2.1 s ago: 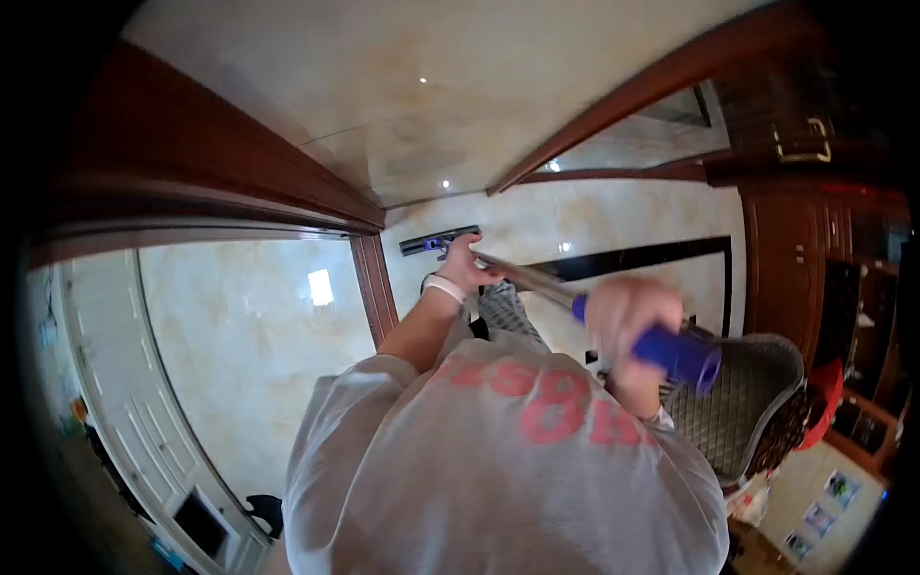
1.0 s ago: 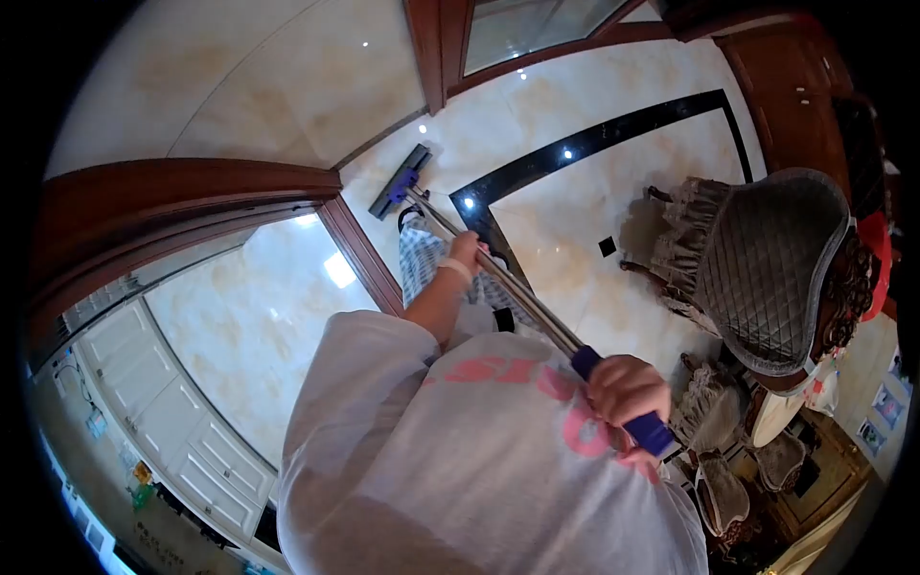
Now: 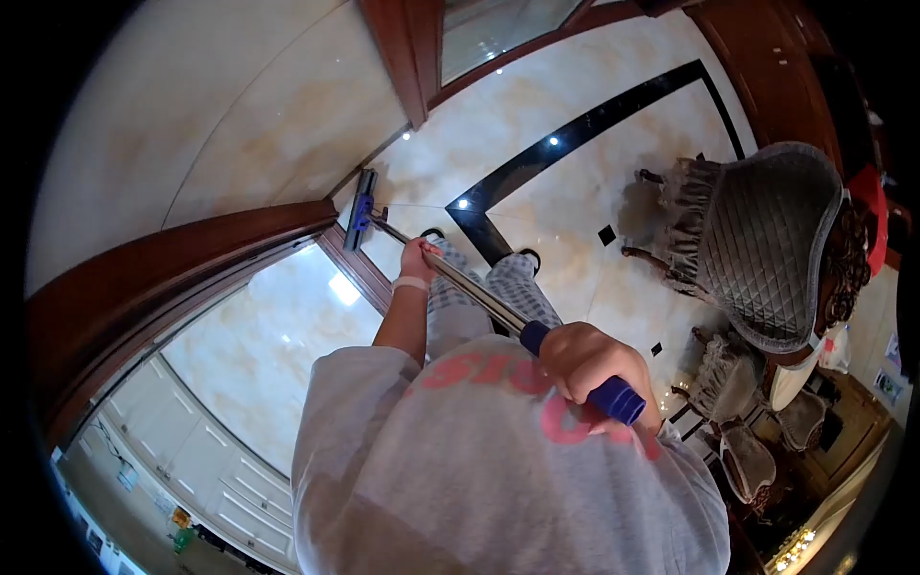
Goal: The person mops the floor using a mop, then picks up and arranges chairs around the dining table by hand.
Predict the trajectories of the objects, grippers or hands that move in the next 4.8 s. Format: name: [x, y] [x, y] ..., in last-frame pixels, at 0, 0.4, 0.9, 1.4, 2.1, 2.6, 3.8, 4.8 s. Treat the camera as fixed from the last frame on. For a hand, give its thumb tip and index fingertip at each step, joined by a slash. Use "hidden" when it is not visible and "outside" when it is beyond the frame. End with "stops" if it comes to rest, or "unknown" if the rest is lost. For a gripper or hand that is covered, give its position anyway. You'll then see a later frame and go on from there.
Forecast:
purple sponge mop with metal pole: [448, 273] [604, 291] [706, 221] [772, 94] [802, 62] [803, 35] [791, 27] [774, 35]
left hand: [424, 237]/[420, 244] [543, 249]/[541, 261] [622, 183]/[618, 185] [722, 94]/[720, 92] [764, 65]/[761, 66] [779, 45]/[775, 42] [767, 33]/[766, 32] [738, 40]/[737, 41]
right hand: [597, 435]/[595, 397] [735, 424]/[731, 407] [824, 351]/[817, 335] [857, 160]/[851, 153] unknown

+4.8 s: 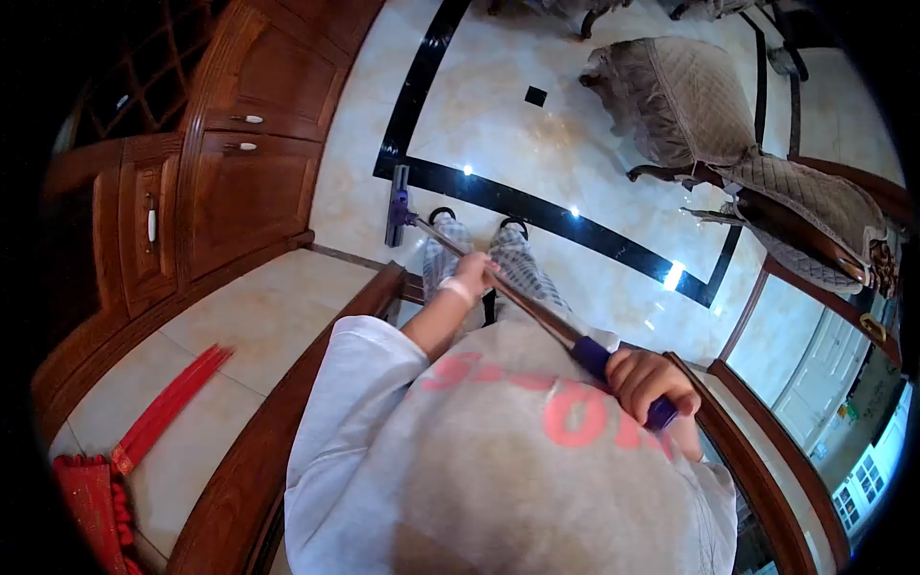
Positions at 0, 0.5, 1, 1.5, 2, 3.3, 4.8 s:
purple sponge mop with metal pole: [500, 285] [368, 258] [441, 286] [586, 289] [502, 289] [608, 179] [641, 144]
left hand: [485, 255]/[490, 255] [371, 245]/[368, 242] [436, 277]/[436, 271] [620, 317]/[622, 312] [570, 316]/[569, 307] [648, 237]/[643, 232] [602, 167]/[600, 165]
right hand: [706, 410]/[652, 415] [495, 282]/[467, 340] [558, 314]/[527, 359] [768, 400]/[736, 406] [703, 456]/[692, 442] [820, 306]/[802, 302] [779, 183]/[774, 205]

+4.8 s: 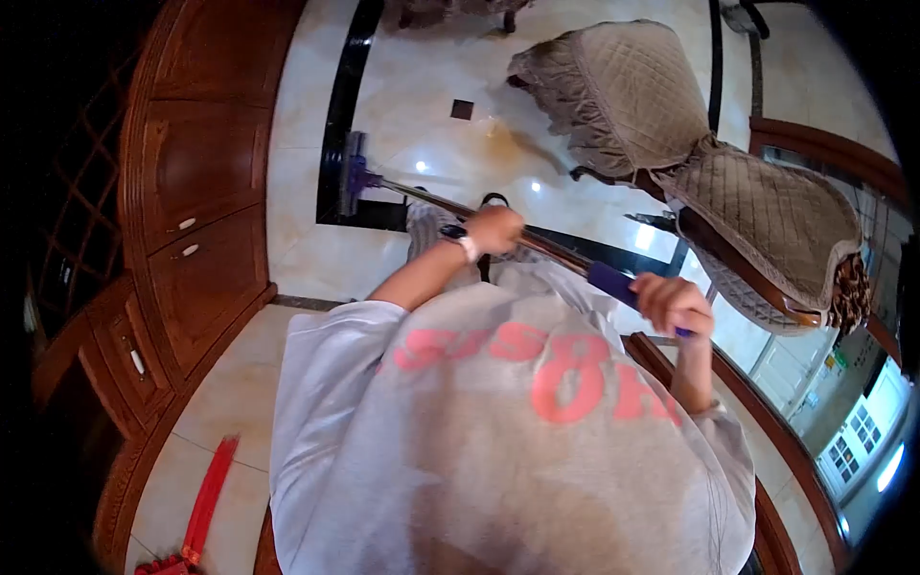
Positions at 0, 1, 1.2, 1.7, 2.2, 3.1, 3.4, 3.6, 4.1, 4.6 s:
purple sponge mop with metal pole: [535, 241] [293, 188] [293, 193] [456, 192] [507, 189] [344, 61] [439, 105] [477, 122] [361, 51] outside
left hand: [509, 242]/[508, 238] [312, 196]/[306, 196] [308, 193]/[304, 195] [444, 199]/[449, 185] [488, 189]/[470, 186] [349, 87]/[346, 88] [434, 139]/[431, 136] [471, 153]/[463, 143] [380, 83]/[375, 77] outside
right hand: [679, 321]/[674, 332] [315, 215]/[348, 220] [298, 214]/[341, 230] [590, 249]/[608, 281] [691, 312]/[689, 307] outside/[441, 39] [636, 91]/[606, 152] [731, 193]/[685, 237] [411, 75]/[436, 152] outside

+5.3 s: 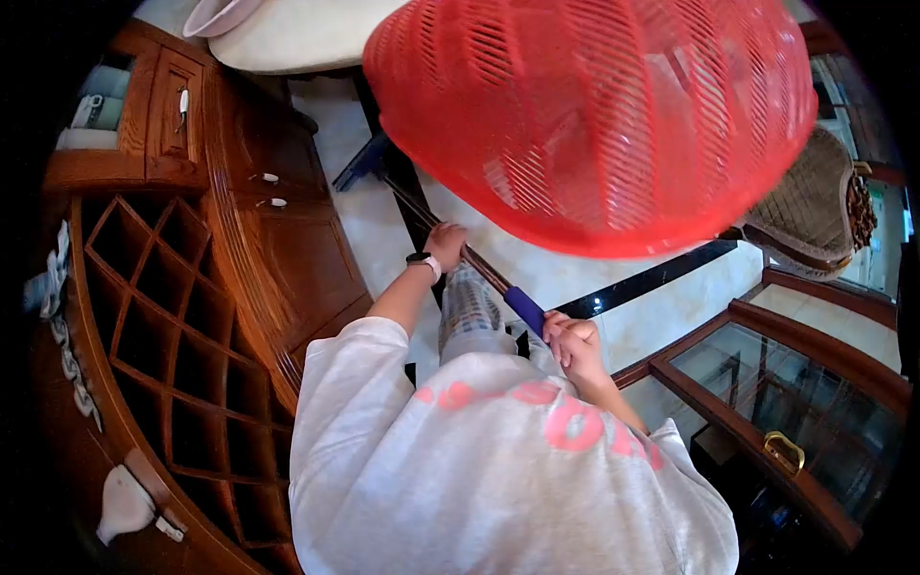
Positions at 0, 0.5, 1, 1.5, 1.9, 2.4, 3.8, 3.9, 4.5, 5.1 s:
purple sponge mop with metal pole: [476, 260] [622, 399] [641, 390] [575, 322] [625, 330] [738, 367] [708, 362] [721, 392] [739, 414] [659, 385]
left hand: [462, 246]/[464, 240] [592, 382]/[589, 377] [605, 367]/[603, 365] [532, 305]/[526, 307] [574, 315]/[572, 314] [701, 359]/[698, 357] [667, 342]/[666, 339] [686, 377]/[685, 373] [708, 400]/[703, 397] [617, 366]/[612, 365]
right hand: [553, 328]/[566, 359] [694, 461]/[694, 475] [735, 459]/[730, 455] [693, 348]/[687, 369] [715, 352]/[715, 371] [805, 416]/[799, 418] [753, 407]/[746, 422] [762, 433]/[756, 448] [784, 469]/[774, 471] [729, 411]/[728, 416]

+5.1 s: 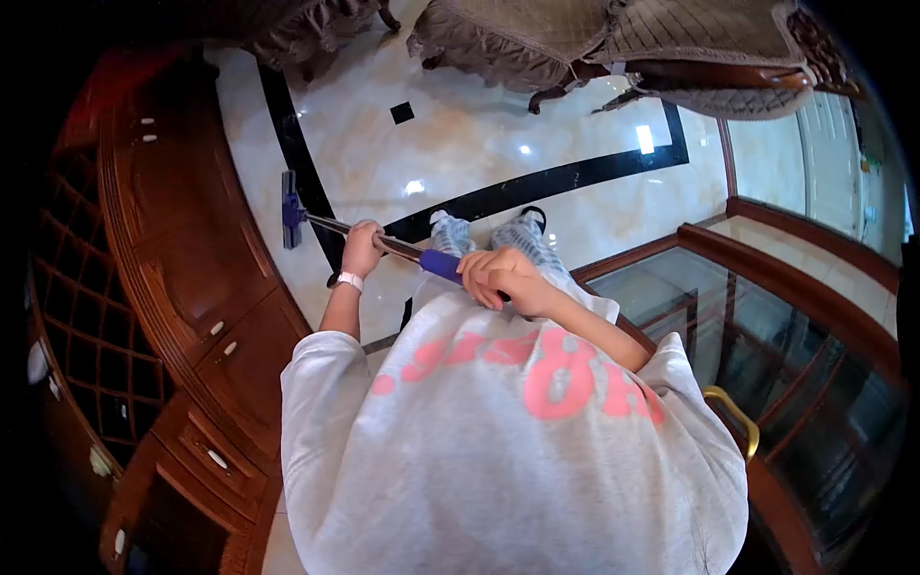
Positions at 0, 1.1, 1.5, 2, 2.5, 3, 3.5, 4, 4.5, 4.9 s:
purple sponge mop with metal pole: [394, 246] [715, 217] [549, 232] [497, 256] [704, 181] [740, 200] [564, 281] [640, 241] [770, 179] [762, 212]
left hand: [388, 237]/[379, 235] [671, 221]/[663, 218] [499, 237]/[497, 236] [466, 263]/[460, 257] [666, 191]/[663, 183] [694, 209]/[686, 207] [532, 283]/[520, 285] [594, 244]/[586, 248] [736, 182]/[732, 182] [725, 213]/[719, 213]
right hand: [484, 286]/[505, 305] [835, 297]/[830, 282] [691, 257]/[697, 250] [594, 272]/[608, 260] [796, 194]/[799, 195] [850, 209]/[836, 224] [652, 293]/[664, 284] [727, 235]/[735, 235] [850, 192]/[844, 190] [842, 224]/[834, 220]

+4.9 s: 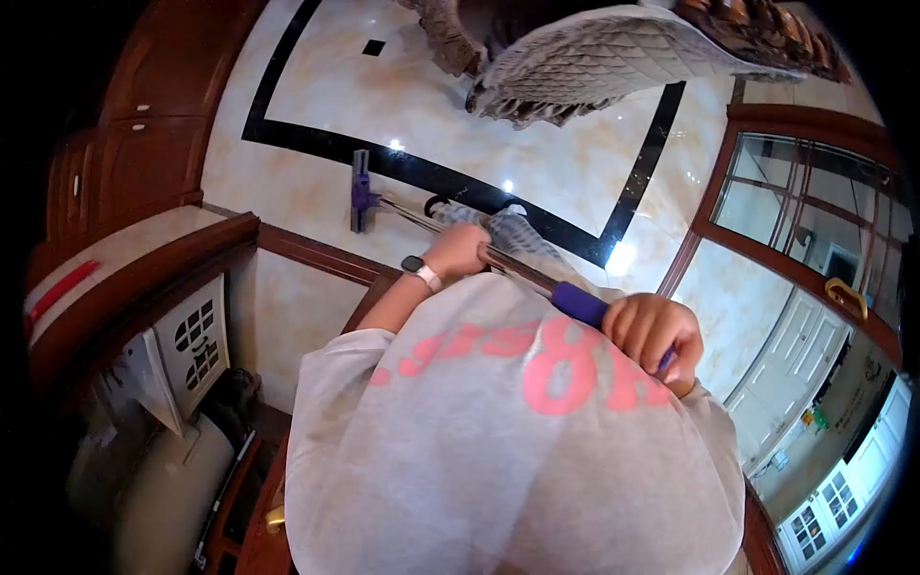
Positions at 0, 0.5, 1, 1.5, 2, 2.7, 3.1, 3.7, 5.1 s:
purple sponge mop with metal pole: [503, 260] [351, 228] [455, 242] [681, 276] [651, 272] [622, 238] [743, 308] [699, 303] [776, 295]
left hand: [487, 256]/[478, 251] [352, 227]/[352, 222] [433, 236]/[435, 234] [648, 271]/[642, 269] [605, 262]/[603, 258] [578, 223]/[584, 217] [706, 295]/[713, 289] [647, 282]/[644, 280] [742, 285]/[737, 284]
right hand: [667, 381]/[660, 367] [390, 237]/[426, 261] [540, 267]/[567, 295] [790, 316]/[789, 337] [767, 372]/[767, 366] [693, 300]/[700, 314] [798, 359]/[795, 367] [788, 374]/[787, 362] [842, 340]/[837, 338]

